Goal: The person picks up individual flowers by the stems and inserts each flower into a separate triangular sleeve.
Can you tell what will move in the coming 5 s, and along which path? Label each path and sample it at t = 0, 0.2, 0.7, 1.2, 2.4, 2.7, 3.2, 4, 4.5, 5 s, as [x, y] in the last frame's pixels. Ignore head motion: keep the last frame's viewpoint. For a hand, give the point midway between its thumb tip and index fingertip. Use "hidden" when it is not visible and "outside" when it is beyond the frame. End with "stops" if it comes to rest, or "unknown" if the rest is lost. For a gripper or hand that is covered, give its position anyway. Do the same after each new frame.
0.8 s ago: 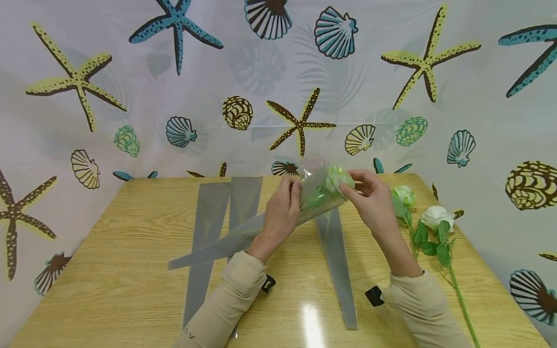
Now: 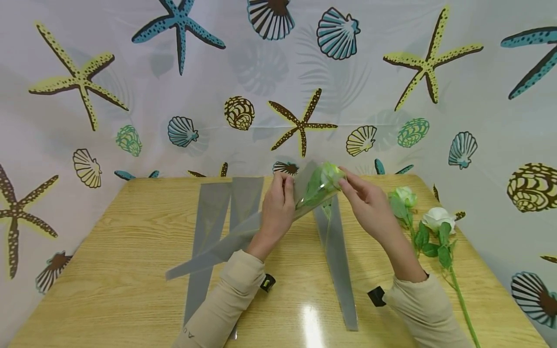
small pale green rose: [326, 179] [325, 179] [321, 180] [316, 186] [310, 201] [307, 198] [317, 203] [340, 168] [317, 161] [299, 178]
gray triangular plastic sleeve: [252, 230] [253, 230] [252, 231] [251, 231] [252, 229] [250, 228] [251, 229] [292, 221] [301, 233] [305, 248]
left hand: [293, 180] [294, 181] [292, 179] [294, 181] [301, 183] [298, 179] [310, 185] [302, 193] [300, 196] [295, 214]
right hand: [338, 174] [335, 176] [333, 178] [328, 183] [334, 186] [329, 191] [300, 209] [334, 184] [326, 186] [315, 200]

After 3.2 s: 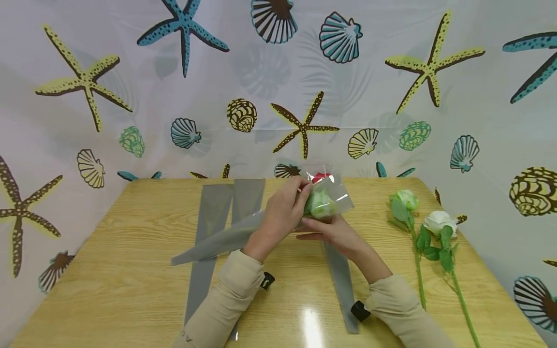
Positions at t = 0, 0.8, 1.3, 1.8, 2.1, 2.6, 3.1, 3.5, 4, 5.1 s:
small pale green rose: [319, 205] [341, 170] [319, 163] [301, 180] [295, 185] stops
gray triangular plastic sleeve: [252, 230] [294, 222] [302, 235] [306, 250] [301, 251] stops
gray triangular plastic sleeve: [246, 211] [246, 211] [246, 211] [246, 211] [246, 211] [246, 211] [246, 211] [247, 248] [251, 250] [297, 206]
left hand: [311, 187] [303, 195] [301, 198] [296, 216] [292, 219] [282, 214] [253, 207] [252, 211] [261, 200] [297, 206]
right hand: [302, 211] [335, 186] [328, 188] [317, 202] [313, 206] [310, 210] [306, 208] [304, 211] [303, 209] [334, 197]

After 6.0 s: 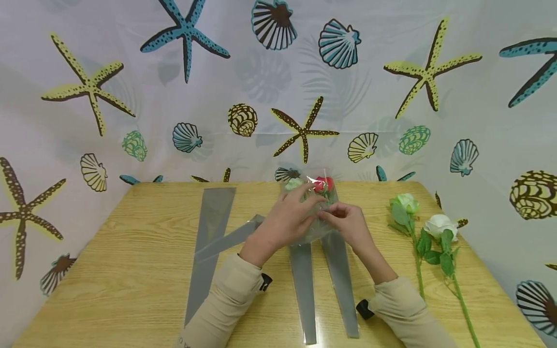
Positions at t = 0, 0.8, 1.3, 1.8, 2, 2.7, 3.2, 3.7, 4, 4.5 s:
left hand: [321, 207] [314, 209] [310, 206] [309, 206] [311, 208] [321, 215] [324, 206] [316, 218] stops
right hand: [320, 211] [317, 215] [312, 208] [313, 208] [312, 209] [307, 221] [313, 219] [320, 211] stops

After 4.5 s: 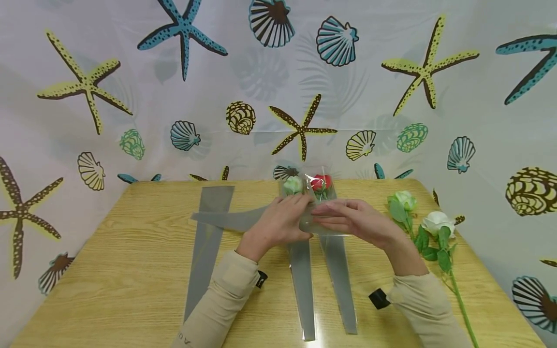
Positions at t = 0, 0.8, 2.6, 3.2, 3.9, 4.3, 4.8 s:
gray triangular plastic sleeve: [256, 217] [251, 219] [250, 221] [249, 223] [246, 226] [248, 227] [251, 226]
large pale green rose: [411, 227] [411, 227] [405, 232] [405, 198] [437, 175] [414, 172] [384, 175]
left hand: [313, 217] [308, 215] [308, 218] [306, 220] [303, 227] [306, 223] [308, 214]
right hand: [322, 207] [357, 194] [401, 223] [400, 190] [440, 166] [414, 168] [386, 172]

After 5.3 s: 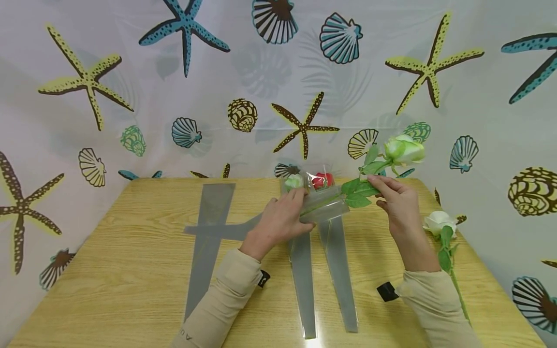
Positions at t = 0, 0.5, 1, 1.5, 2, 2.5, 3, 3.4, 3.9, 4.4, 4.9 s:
gray triangular plastic sleeve: [252, 225] [253, 228] [252, 228] [250, 230] [249, 230] [245, 237] [250, 233] [251, 233] stops
large pale green rose: [364, 178] [361, 178] [350, 181] [343, 184] [337, 188] [336, 189] [334, 189] [329, 191] stops
left hand: [311, 208] [313, 211] [312, 207] [310, 205] [308, 207] [312, 204] [299, 192] [297, 187] stops
right hand: [367, 176] [365, 177] [353, 181] [346, 184] [340, 189] [340, 189] [336, 190] [331, 194] [328, 202] [335, 190] [331, 194]

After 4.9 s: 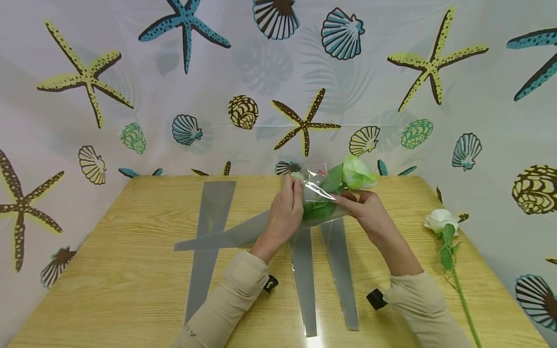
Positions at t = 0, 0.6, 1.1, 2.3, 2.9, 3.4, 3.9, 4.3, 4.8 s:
large pale green rose: [329, 190] [328, 191] [326, 189] [322, 186] [318, 184] [318, 185] [318, 183] [321, 186] [319, 188]
right hand: [332, 192] [342, 191] [351, 184] [354, 177] [348, 194] [340, 195] [339, 191] [335, 195] [334, 195]

